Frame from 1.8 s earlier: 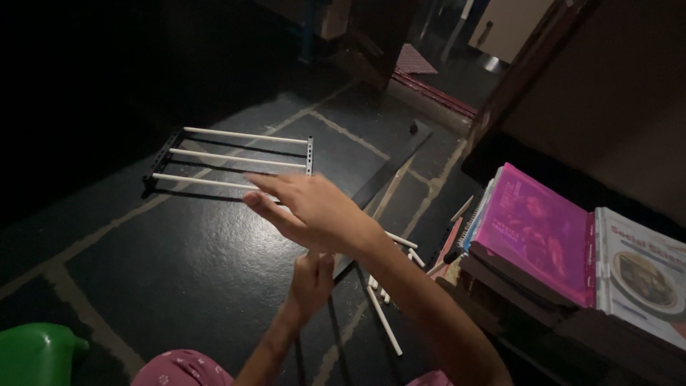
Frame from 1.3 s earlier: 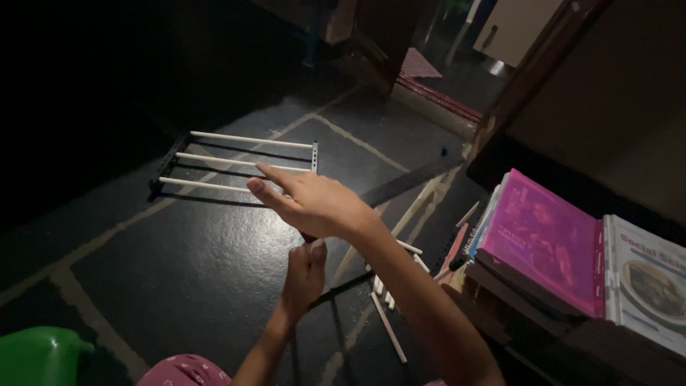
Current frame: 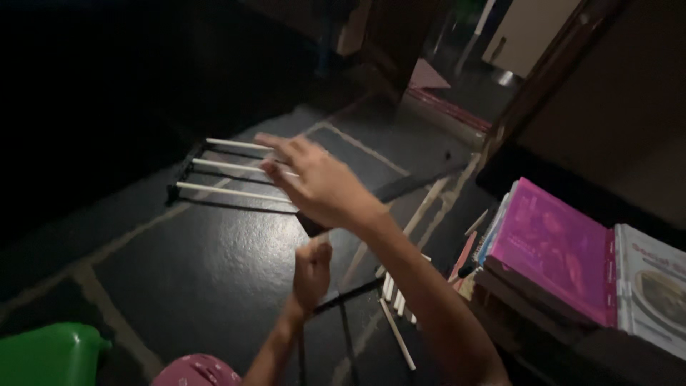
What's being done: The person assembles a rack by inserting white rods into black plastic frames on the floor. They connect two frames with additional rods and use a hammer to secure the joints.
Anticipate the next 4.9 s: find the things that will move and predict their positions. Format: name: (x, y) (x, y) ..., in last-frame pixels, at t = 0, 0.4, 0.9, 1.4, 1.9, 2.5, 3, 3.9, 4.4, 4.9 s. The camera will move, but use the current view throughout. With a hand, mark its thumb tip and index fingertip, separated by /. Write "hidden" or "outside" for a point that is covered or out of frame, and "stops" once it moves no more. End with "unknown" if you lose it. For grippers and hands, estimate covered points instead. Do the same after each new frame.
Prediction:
rack section with black frames and three white rods: (367, 241) (373, 243) (345, 237) (345, 236) (344, 239) (346, 244) (346, 244) (345, 242) (347, 242) (336, 234)
left hand: (324, 242)/(325, 260) (331, 245)/(331, 262) (277, 204)/(276, 212) (340, 215)/(356, 236) (341, 217)/(358, 232) (344, 220)/(359, 240) (344, 220)/(360, 235) (342, 221)/(359, 235) (343, 221)/(357, 239) (332, 206)/(331, 204)
right hand: (267, 167)/(260, 135) (265, 182)/(266, 162) (358, 163)/(371, 188) (383, 122)/(380, 124) (317, 129)/(331, 110) (332, 119)/(342, 82) (326, 133)/(341, 89) (320, 147)/(339, 114) (319, 148)/(338, 123) (403, 157)/(405, 180)

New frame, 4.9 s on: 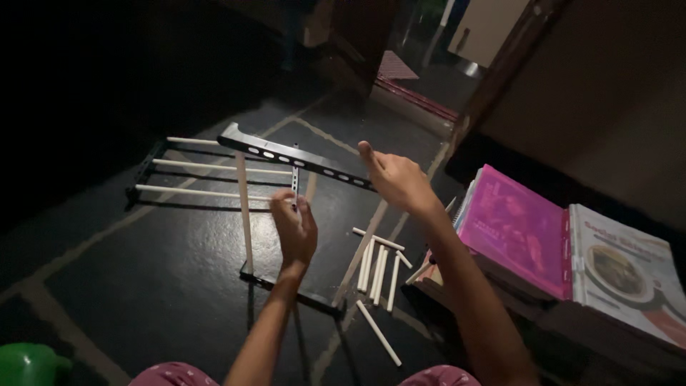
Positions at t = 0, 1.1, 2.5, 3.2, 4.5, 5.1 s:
rack section with black frames and three white rods: (303, 228) (302, 235) (303, 231) (278, 227) (302, 239) (306, 238)
left hand: (298, 201)/(299, 200) (360, 228)/(371, 250) (359, 228)/(367, 251) (254, 177)/(278, 189) (301, 196)/(314, 220) (314, 197)/(321, 215)
right hand: (363, 148)/(370, 171) (385, 104)/(375, 111) (366, 144)/(362, 135) (400, 272)/(418, 257) (339, 202)/(342, 171) (274, 131)/(288, 127)

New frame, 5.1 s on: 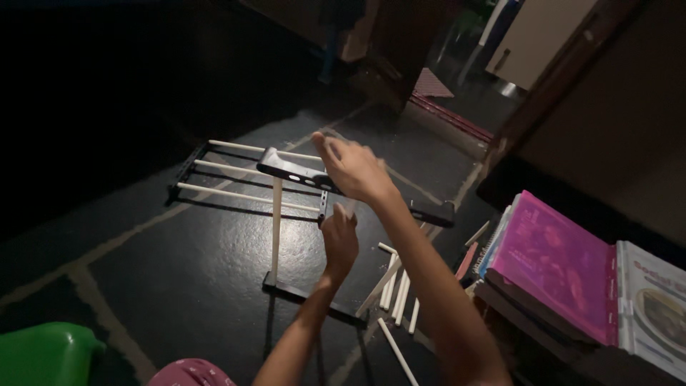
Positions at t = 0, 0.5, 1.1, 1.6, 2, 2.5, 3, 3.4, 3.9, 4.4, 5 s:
left hand: (346, 204)/(352, 223) (340, 203)/(357, 228) (335, 199)/(351, 217) (343, 206)/(354, 220) (344, 210)/(350, 221) (332, 211)/(325, 207) (340, 146)/(322, 121) (361, 54)/(354, 56) (339, 75)/(323, 87) (384, 60)/(371, 71) (382, 203)/(352, 193)
right hand: (318, 138)/(328, 134) (293, 146)/(305, 114) (308, 133)/(318, 132) (413, 133)/(410, 159) (485, 102)/(466, 137) (400, 155)/(412, 166) (398, 163)/(406, 180) (395, 165)/(404, 183) (394, 168)/(401, 181) (395, 165)/(400, 178) (419, 143)/(426, 161)

